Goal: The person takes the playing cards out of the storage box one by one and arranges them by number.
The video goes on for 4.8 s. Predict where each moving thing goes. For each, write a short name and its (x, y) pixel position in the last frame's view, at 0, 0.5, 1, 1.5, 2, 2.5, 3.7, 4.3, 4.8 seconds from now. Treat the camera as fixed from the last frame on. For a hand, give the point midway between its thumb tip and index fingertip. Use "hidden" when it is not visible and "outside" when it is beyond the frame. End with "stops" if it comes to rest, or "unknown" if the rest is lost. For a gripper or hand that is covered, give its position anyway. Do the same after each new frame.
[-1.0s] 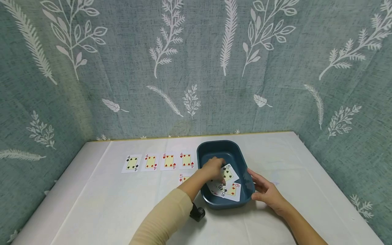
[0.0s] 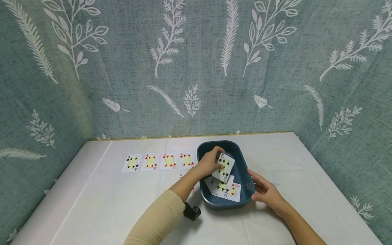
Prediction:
five of spades card: (223, 167) (220, 163) (209, 166) (193, 172) (170, 176) (165, 183) stops
left hand: (219, 159) (215, 154) (203, 158) (186, 164) (163, 168) (159, 175) (159, 178) (161, 176) (167, 165)

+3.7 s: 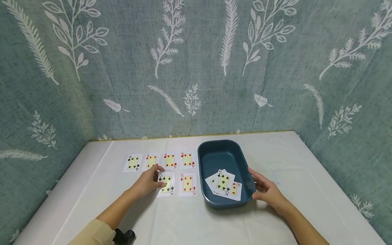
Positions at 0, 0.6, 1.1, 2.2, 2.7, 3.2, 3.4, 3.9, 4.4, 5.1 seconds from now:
five of clubs card: (224, 182) (224, 182) (224, 182) (224, 182) (224, 182) (224, 182) (224, 182) (225, 182) (226, 182) (229, 174)
left hand: (160, 177) (162, 176) (168, 164) (212, 156) (224, 165) (221, 172) (220, 174) (220, 177) (221, 174) (225, 165)

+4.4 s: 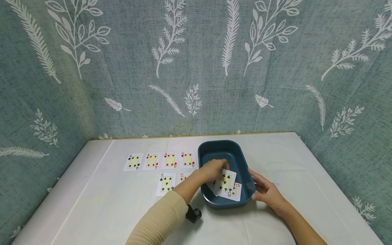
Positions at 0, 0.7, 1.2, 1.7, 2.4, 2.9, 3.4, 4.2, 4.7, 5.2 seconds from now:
five of clubs card: (225, 182) (229, 174) (218, 169) (197, 165) (169, 170) (151, 176) (144, 182) (145, 186) stops
left hand: (221, 175) (225, 165) (215, 159) (194, 154) (165, 159) (149, 166) (143, 173) (141, 178) (141, 179) (142, 171)

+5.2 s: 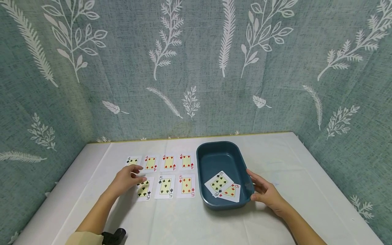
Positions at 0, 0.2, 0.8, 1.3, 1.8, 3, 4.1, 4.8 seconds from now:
six of spades card: (219, 183) (219, 183) (219, 183) (219, 183) (219, 183) (221, 184) (225, 188) (225, 182)
left hand: (140, 174) (145, 172) (165, 167) (185, 165) (205, 165) (219, 179) (220, 180) (222, 172)

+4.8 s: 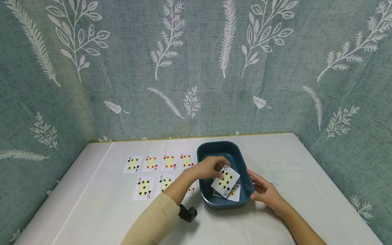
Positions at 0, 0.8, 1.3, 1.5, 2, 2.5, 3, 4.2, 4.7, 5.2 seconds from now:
six of spades card: (225, 181) (223, 177) (208, 192) (203, 198) (187, 207) (184, 215) stops
left hand: (222, 171) (215, 167) (201, 181) (195, 187) (179, 197) (177, 204) (178, 207) (178, 200) (186, 185) (202, 173)

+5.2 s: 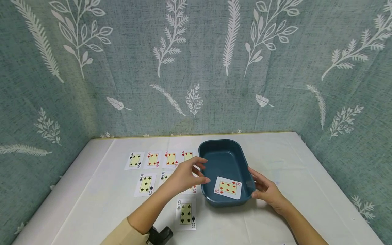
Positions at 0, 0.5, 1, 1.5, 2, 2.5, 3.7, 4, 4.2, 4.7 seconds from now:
six of diamonds card: (228, 188) (228, 188) (228, 188) (231, 189) (230, 191) (227, 191) (228, 177) (224, 177) (220, 177) (204, 181)
left hand: (203, 171) (223, 169) (230, 178) (227, 186) (226, 188) (224, 182) (221, 169) (216, 168) (212, 169) (196, 173)

